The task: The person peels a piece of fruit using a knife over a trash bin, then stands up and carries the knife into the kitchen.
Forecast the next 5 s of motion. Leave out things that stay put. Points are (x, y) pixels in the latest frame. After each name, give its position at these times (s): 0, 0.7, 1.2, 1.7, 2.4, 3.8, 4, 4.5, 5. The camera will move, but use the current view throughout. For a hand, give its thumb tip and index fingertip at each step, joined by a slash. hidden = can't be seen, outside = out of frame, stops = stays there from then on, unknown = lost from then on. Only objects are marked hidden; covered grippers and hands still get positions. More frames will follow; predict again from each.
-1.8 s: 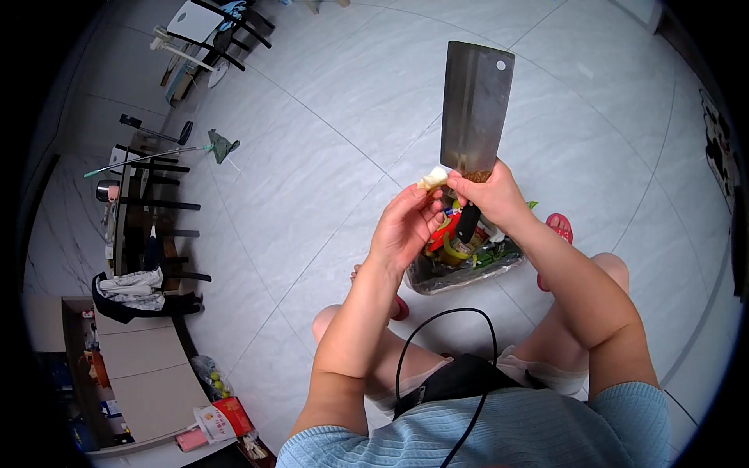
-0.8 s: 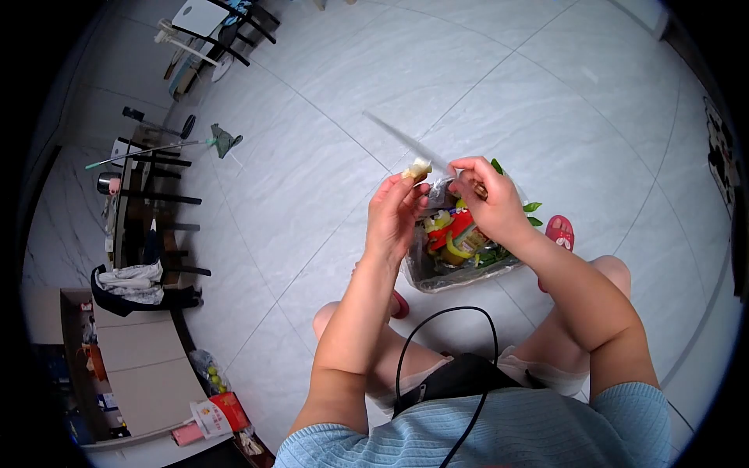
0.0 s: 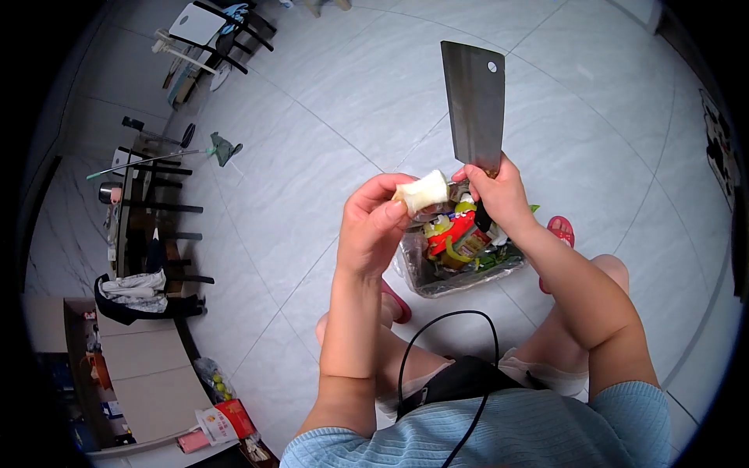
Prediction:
peeled fruit core: (423, 192) (443, 209) (436, 211) (445, 211) (464, 259) hidden hidden (430, 294) (438, 421)
left hand: (394, 208)/(410, 181) (429, 226)/(430, 198) (396, 225)/(428, 194) (397, 228)/(434, 191) (418, 270)/(447, 236) (430, 438)/(445, 419) (428, 415)/(427, 412) (389, 316)/(414, 275) (420, 427)/(426, 405)

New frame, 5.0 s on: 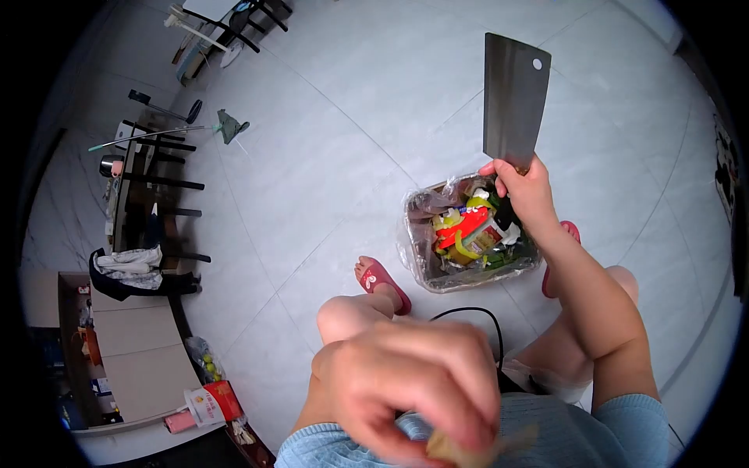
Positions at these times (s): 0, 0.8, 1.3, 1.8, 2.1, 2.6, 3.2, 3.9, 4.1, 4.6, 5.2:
steel cleaver with black handle: (514, 117) (511, 119) (511, 119) (514, 118) (513, 118) (511, 121) (511, 121) (512, 119) (512, 119) (514, 120) (534, 117)
peeled fruit core: (474, 447) (490, 443) (453, 326) (466, 276) (480, 390) (465, 404) (445, 422) (460, 252) (456, 246) (435, 247) hidden
left hand: (454, 456)/(459, 427) outside/(450, 462) (423, 357)/(423, 299) (448, 305)/(423, 245) (442, 411)/(443, 360) outside (383, 415)/(387, 412) (420, 276)/(429, 221) (418, 271)/(426, 220) (403, 268)/(409, 208) (439, 229)/(444, 211)
right hand: (498, 161)/(497, 156) (495, 164)/(496, 161) (496, 163)/(497, 158) (500, 162)/(499, 157) (498, 163)/(498, 158) (495, 165)/(494, 160) (496, 165)/(495, 160) (499, 162)/(498, 156) (499, 163)/(498, 157) (501, 162)/(501, 155) (517, 144)/(515, 144)

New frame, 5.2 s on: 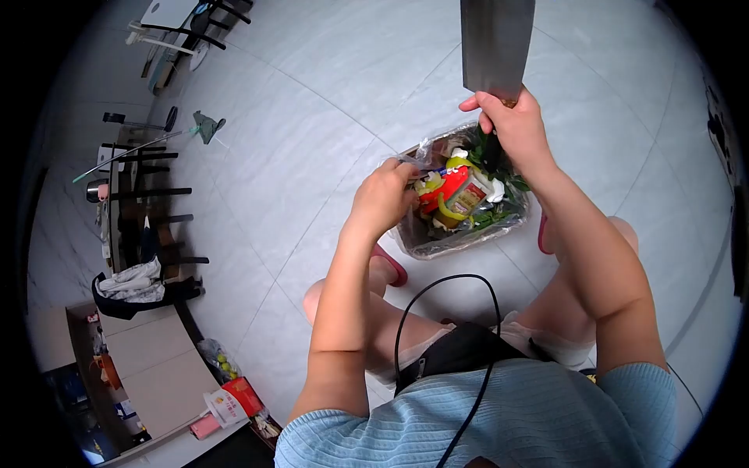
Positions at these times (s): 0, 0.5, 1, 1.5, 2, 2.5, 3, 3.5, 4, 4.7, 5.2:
steel cleaver with black handle: (495, 61) (500, 66) (541, 77) (551, 80) (562, 72) (609, 71) (553, 56) (554, 24) (552, 4) (548, 1) (550, 8)
gray trash bin with plastic liner: (459, 193) (459, 193) (453, 192) (454, 192) (443, 196) (422, 189) (404, 185) (436, 195) (439, 240) stops
left hand: (411, 194)/(415, 175) (410, 184)/(407, 159) (393, 182)/(372, 174) (406, 206)/(405, 216) (388, 206)/(389, 218) (380, 213)/(383, 222) (421, 213)/(422, 214) (469, 183)/(468, 189) (472, 202)/(465, 219) (582, 80)/(571, 69) (594, 72)/(587, 66)
right hand: (480, 92)/(478, 92) (484, 95)/(483, 94) (527, 94)/(524, 97) (539, 94)/(536, 103) (547, 81)/(544, 87) (597, 83)/(598, 91) (548, 62)/(544, 62) (553, 31)/(551, 32) (554, 12)/(551, 13) (553, 11)/(549, 11) (557, 16)/(555, 17)

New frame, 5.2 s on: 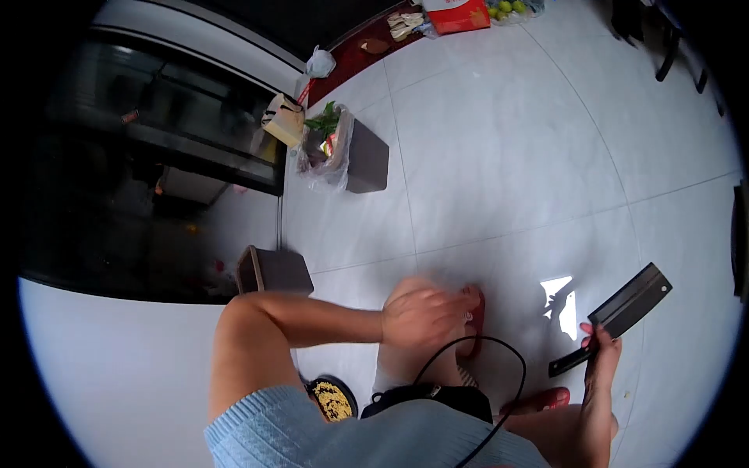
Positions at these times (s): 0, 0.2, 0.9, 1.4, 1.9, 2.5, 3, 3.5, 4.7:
steel cleaver with black handle: (618, 314) (617, 311) (622, 403) hidden (532, 162) (292, 31) (256, 76) (215, 106) (146, 164)
left hand: (448, 330)/(460, 317) (467, 315)/(477, 305) (404, 372)/(410, 337) (230, 388)/(233, 377) (201, 304)/(210, 306) (196, 318)/(199, 322) (176, 301)/(181, 302) (155, 265)/(163, 269) (151, 260)/(157, 263)
right hand: (601, 324)/(599, 321) (601, 327)/(600, 323) (615, 453)/(627, 433) unknown

